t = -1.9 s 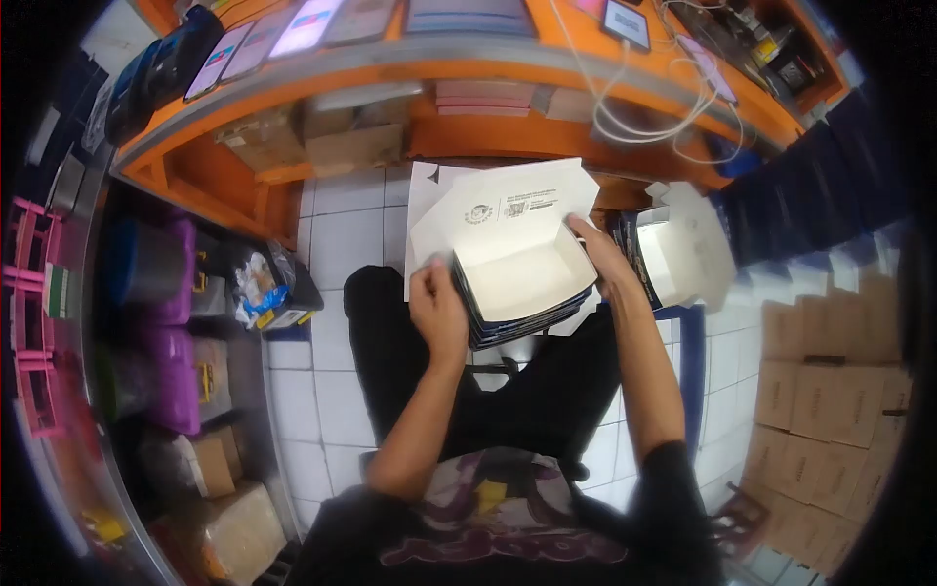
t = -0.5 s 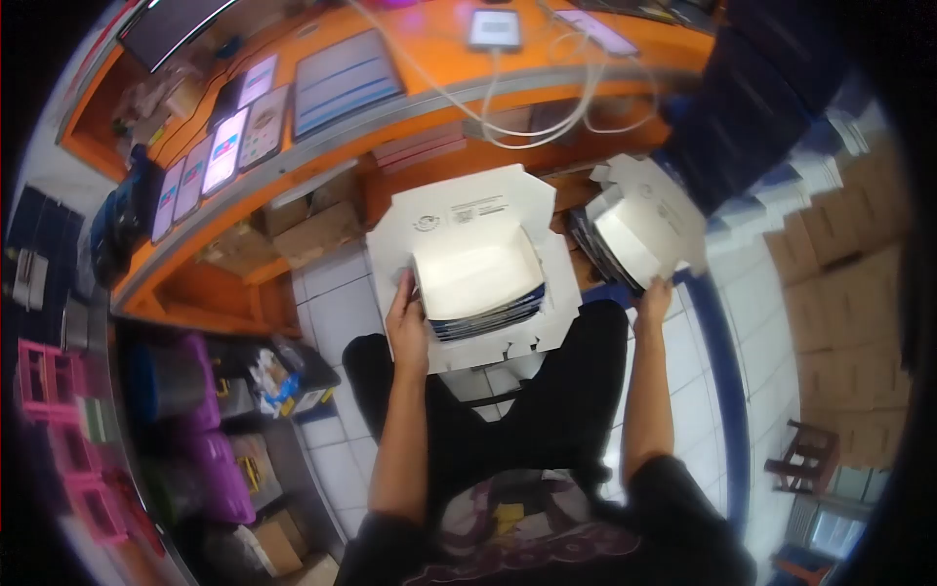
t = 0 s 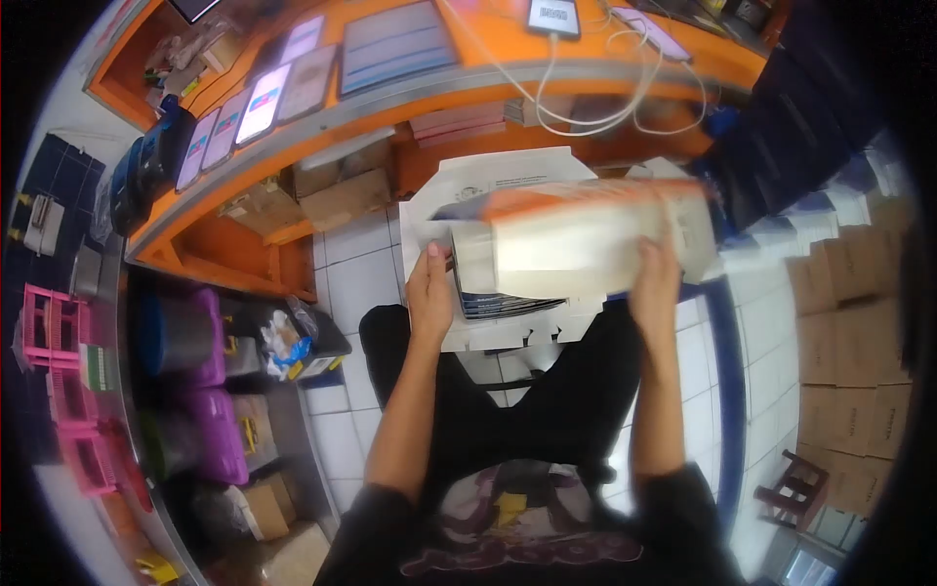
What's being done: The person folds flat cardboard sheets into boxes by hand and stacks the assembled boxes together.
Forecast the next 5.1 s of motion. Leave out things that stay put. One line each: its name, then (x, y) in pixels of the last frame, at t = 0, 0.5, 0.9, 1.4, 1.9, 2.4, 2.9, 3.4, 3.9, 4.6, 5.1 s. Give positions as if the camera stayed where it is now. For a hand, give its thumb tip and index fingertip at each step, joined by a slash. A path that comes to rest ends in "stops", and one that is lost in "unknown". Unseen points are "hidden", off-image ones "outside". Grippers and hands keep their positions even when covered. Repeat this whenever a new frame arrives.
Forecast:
open blue and white cardboard box: (578, 242) (494, 221) (497, 227) (492, 238) (492, 246) (495, 249) (493, 250) (496, 241) (499, 245) (506, 252) (482, 248)
open blue and white cardboard box: hidden (642, 222) (642, 222) (642, 222) (642, 222) (642, 222) (642, 222) (642, 222) (642, 222) (659, 220) (599, 206)
left hand: (434, 246)/(449, 249) (449, 243)/(443, 232) (433, 236)/(438, 227) (427, 247)/(434, 236) (427, 246)/(434, 243) (428, 245)/(433, 249) (434, 255)/(439, 253) (430, 232)/(447, 239) (432, 235)/(445, 243) (455, 270)/(438, 253) (430, 260)/(450, 269)
right hand: (651, 255)/(659, 218) (555, 194)/(547, 200) (555, 203)/(543, 207) (557, 219)/(549, 204) (545, 205)/(540, 215) (544, 206)/(543, 223) (549, 246)/(555, 237) (550, 208)/(549, 222) (548, 209)/(544, 224) (629, 245)/(639, 239) (613, 276)/(595, 263)

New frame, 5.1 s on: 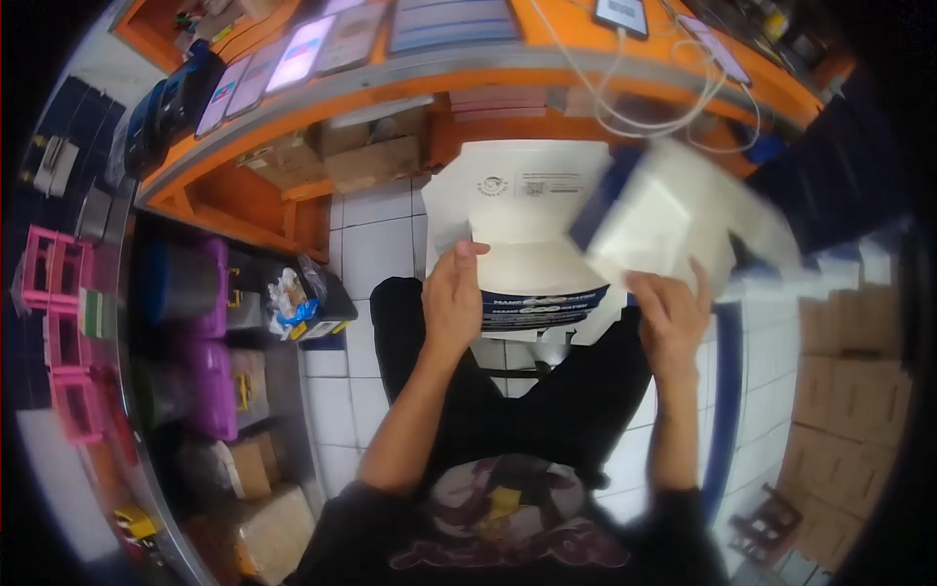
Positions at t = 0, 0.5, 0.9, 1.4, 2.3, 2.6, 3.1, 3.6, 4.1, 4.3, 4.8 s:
stack of nested blue and white boxes: (534, 300) (523, 317) (538, 309) (530, 315) (533, 316) (530, 314) (536, 309) (514, 324) (529, 322) (532, 314) (522, 322)
open blue and white cardboard box: (666, 223) (511, 243) (494, 223) (470, 231) (494, 245) (500, 238) (407, 264) hidden hidden hidden hidden
open blue and white cardboard box: hidden (683, 239) (683, 239) (683, 239) (683, 239) (675, 236) (695, 238) (517, 202) (467, 232) (478, 231) (474, 238)
left hand: (466, 242)/(482, 253) (489, 249)/(471, 237) (463, 242)/(472, 243) (445, 234)/(465, 224) (447, 224)/(453, 238) (447, 225)/(453, 235) (478, 269)/(458, 253) (431, 268)/(464, 278) (455, 273)/(444, 261) (453, 277)/(442, 262) (428, 276)/(434, 261)
right hand: (650, 289)/(636, 273) (580, 304)/(551, 294) (650, 208)/(618, 200) (600, 201)/(586, 219) (578, 201)/(582, 215) (635, 234)/(646, 234) (665, 304)/(665, 294) (627, 283)/(580, 265) (570, 222)/(544, 190) (566, 164)/(560, 177) (546, 184)/(543, 199)

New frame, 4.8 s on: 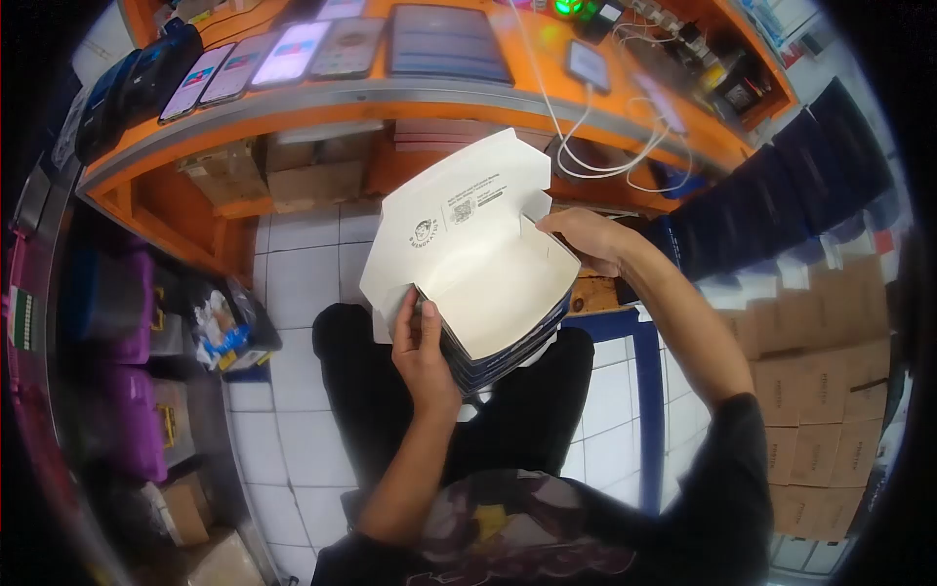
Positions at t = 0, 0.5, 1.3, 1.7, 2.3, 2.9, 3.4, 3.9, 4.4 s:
stack of nested blue and white boxes: (509, 349) (496, 345) (496, 330) (488, 290) (481, 284) (488, 279) (490, 274) (477, 282) (478, 287)
open blue and white cardboard box: (490, 271) (486, 270) (481, 266) (493, 206) (492, 202) (525, 188) (539, 190) (495, 196) (478, 203)
left hand: (425, 305)/(419, 290) (422, 296)/(419, 291) (410, 318)/(416, 309) (455, 246)/(429, 255) (440, 225)/(420, 238) (513, 204)/(500, 206) (510, 202)/(497, 213) (428, 189)/(441, 212) (422, 205)/(434, 218)
right hand: (535, 225)/(523, 236) (537, 232)/(518, 239) (543, 236)/(523, 249) (523, 238)/(520, 243) (519, 259)/(531, 256) (509, 246)/(526, 236) (513, 245)/(525, 238) (508, 245)/(519, 237) (535, 202)/(506, 202)

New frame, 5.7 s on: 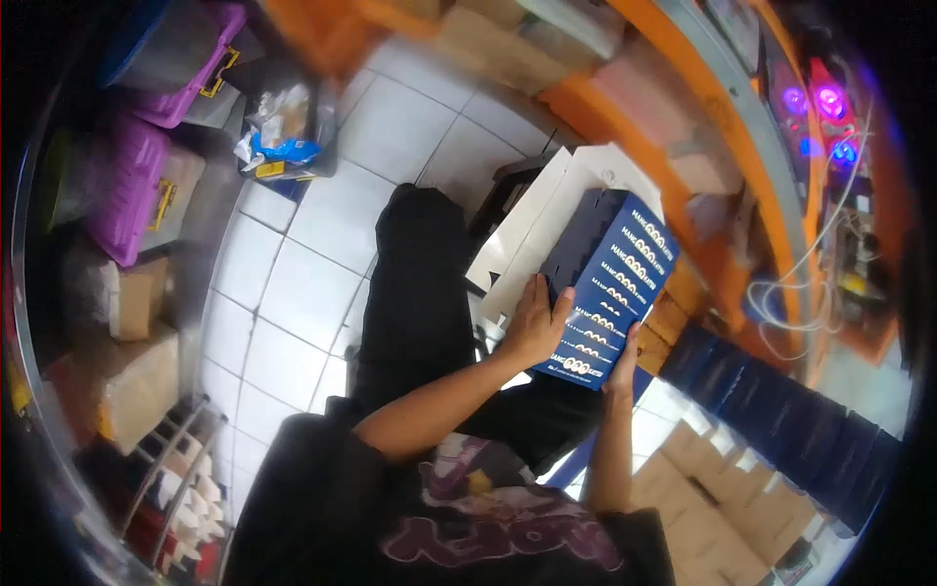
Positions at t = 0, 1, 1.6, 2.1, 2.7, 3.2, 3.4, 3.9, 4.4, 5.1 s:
stack of nested blue and white boxes: (605, 286) (602, 302) (643, 355) (636, 440) (590, 406) (605, 424) (609, 424) (624, 420) (667, 437) (678, 469)
open blue and white cardboard box: (627, 212) (694, 269) (771, 397) (773, 508) (707, 434) (726, 479) (729, 480) (740, 490) (776, 534) (758, 516)
left hand: (570, 291)/(536, 276) (628, 220)/(580, 229) (571, 245)/(578, 254) (515, 287)/(548, 291) (502, 290)/(540, 304) (513, 299)/(560, 311) (514, 300)/(561, 313) (522, 303)/(569, 313) (549, 324)/(586, 325) (656, 377)/(647, 363)
right hand: (638, 324)/(611, 311) (665, 260)/(637, 275) (683, 360)/(651, 326) (620, 522)/(644, 496) (512, 524)/(550, 503) (524, 519)/(568, 497) (526, 520)/(577, 490) (544, 511)/(601, 470) (591, 498)/(657, 449) (672, 487)/(656, 479)

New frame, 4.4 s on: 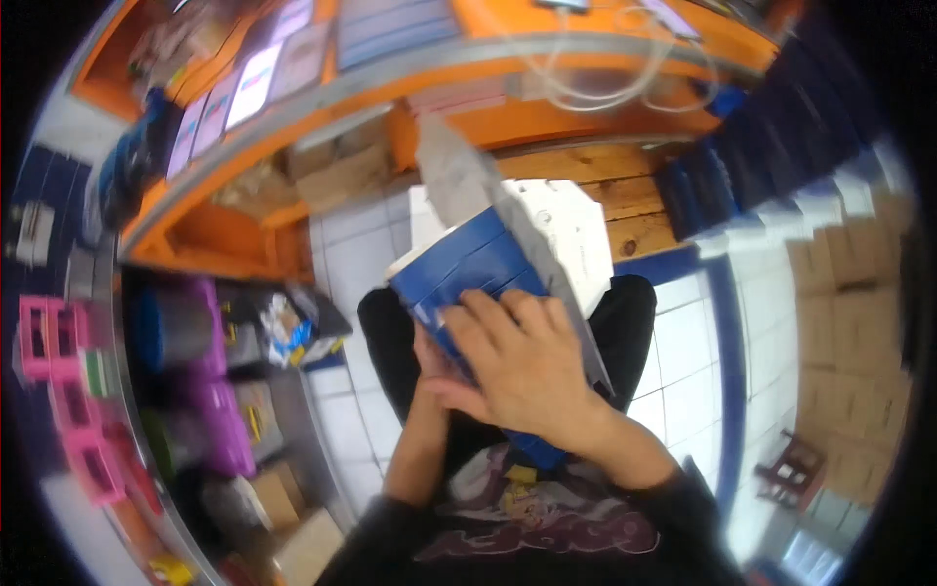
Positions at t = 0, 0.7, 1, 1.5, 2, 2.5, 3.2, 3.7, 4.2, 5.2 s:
stack of nested blue and white boxes: (483, 293) (662, 301) (696, 235) (690, 181) (697, 179) (690, 176) stops
open blue and white cardboard box: (447, 246) (777, 237) (755, 221) (735, 165) (732, 159) stops
stack of flat white cardboard sheets: (556, 234) (556, 234) (556, 234) (556, 234) (556, 234) (525, 234) (520, 224) (519, 214) (515, 203) (420, 217)
foldable blue and white cardboard box sheet: hidden hidden hidden hidden hidden (511, 247) (509, 243) (512, 239) (515, 234) (481, 237)
left hand: (411, 303)/(467, 277) (521, 257)/(553, 250) (554, 224)/(565, 248) (636, 188)/(645, 209) (636, 193)/(620, 207) (454, 270)/(420, 264) (440, 286)/(430, 272) (437, 262)/(427, 242) (449, 260)/(438, 245) (417, 304)/(414, 281)
right hand: (432, 388)/(450, 310) (715, 322)/(694, 331) (742, 289)/(726, 283) (725, 227)/(716, 231) (738, 244)/(739, 249) (582, 261)/(611, 249) (587, 263)/(588, 246) (589, 250)/(598, 233) (582, 242)/(589, 228) (494, 280)/(496, 278)

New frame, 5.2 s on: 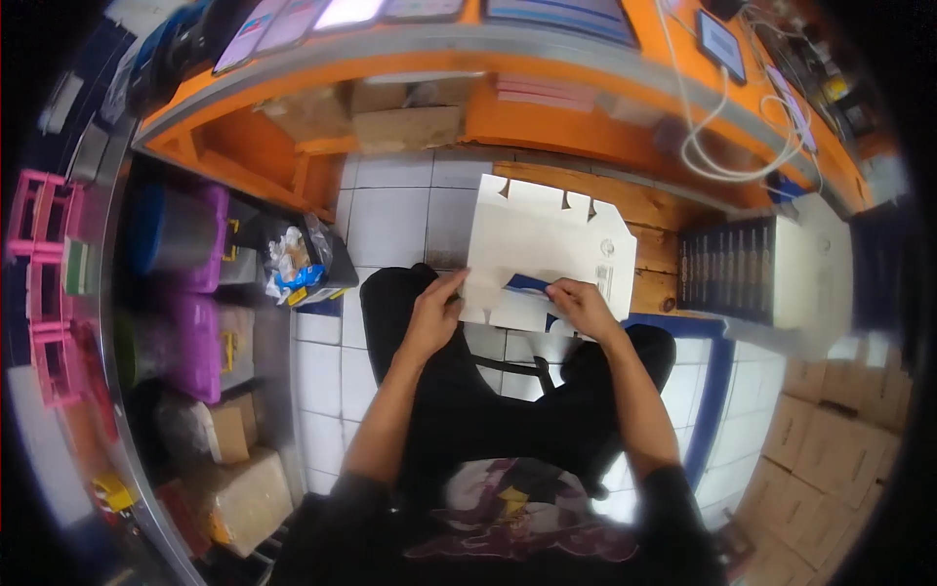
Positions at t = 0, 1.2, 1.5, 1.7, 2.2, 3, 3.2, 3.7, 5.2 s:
foldable blue and white cardboard box sheet: (549, 252) (597, 272) (574, 276) (579, 296) (582, 403) (590, 363) (598, 360) (595, 339) (681, 255)
left hand: (459, 299)/(464, 273) (552, 331)/(546, 323) (555, 347)/(550, 340) (563, 375)/(564, 369) (527, 349)/(537, 335) (566, 426)/(563, 360) (541, 402)/(566, 377) (556, 376)/(580, 344) (539, 340)/(531, 314)
right hand: (546, 300)/(546, 297) (617, 339)/(618, 330) (619, 346)/(644, 329) (608, 342)/(613, 322) (627, 394)/(609, 356) (581, 367)/(573, 372) (604, 357)/(593, 343) (592, 358)/(580, 361) (643, 284)/(651, 261)

